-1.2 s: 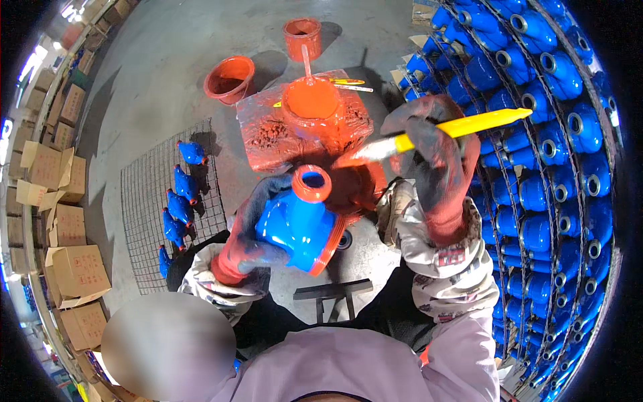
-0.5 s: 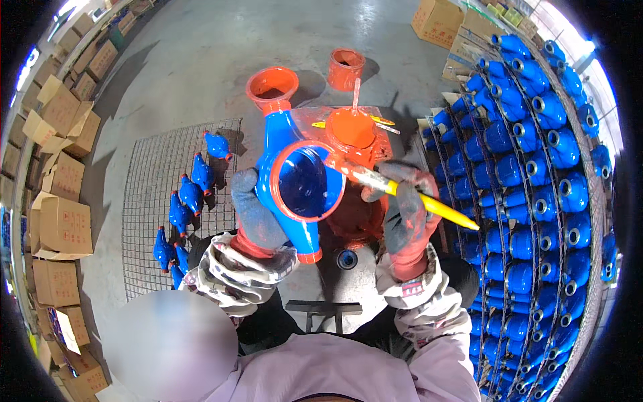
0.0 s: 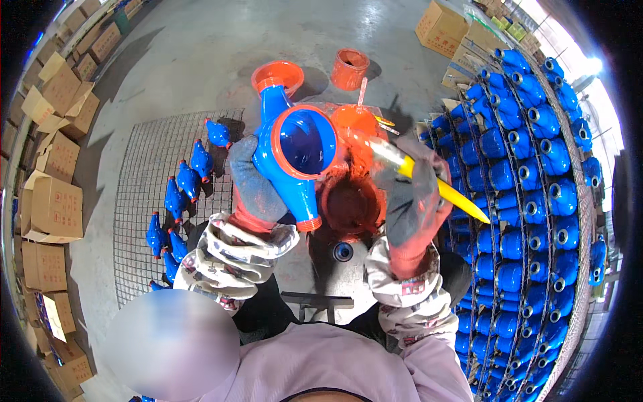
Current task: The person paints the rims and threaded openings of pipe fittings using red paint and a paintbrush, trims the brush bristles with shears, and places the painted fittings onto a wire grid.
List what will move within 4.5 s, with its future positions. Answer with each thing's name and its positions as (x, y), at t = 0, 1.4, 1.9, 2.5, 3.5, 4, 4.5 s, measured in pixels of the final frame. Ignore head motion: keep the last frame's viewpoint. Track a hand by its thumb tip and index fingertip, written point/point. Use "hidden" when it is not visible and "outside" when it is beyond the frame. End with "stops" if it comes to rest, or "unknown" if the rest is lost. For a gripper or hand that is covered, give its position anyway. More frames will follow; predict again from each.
blue pipe fitting with red rims: (291, 153) (302, 160) (307, 154) (293, 152) (274, 148) (281, 145) (238, 128)
yellow-handled paintbrush: (422, 175) (434, 173) (402, 125) (360, 226) (319, 255) (317, 261) (425, 243)
left hand: (239, 135)/(287, 116) (262, 135)/(304, 123) (308, 168)/(291, 124) (292, 148)/(288, 127) (242, 134)/(283, 115) (246, 129)/(275, 116) (205, 119)/(226, 103)
right hand: (405, 172)/(412, 155) (444, 169)/(437, 158) (379, 125)/(382, 115) (344, 212)/(353, 195) (315, 275)/(316, 264) (300, 270)/(315, 250) (430, 277)/(437, 247)

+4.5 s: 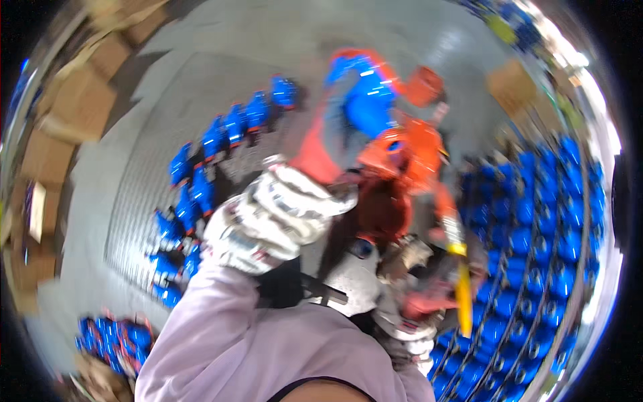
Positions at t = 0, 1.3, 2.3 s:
yellow-handled paintbrush: (458, 259) (500, 230) (594, 256)
left hand: (343, 71)/(359, 68) (284, 236)/(277, 223) (382, 130)/(387, 109)
right hand: (454, 289)/(465, 266) (506, 232)/(511, 220) (586, 254)/(594, 248)

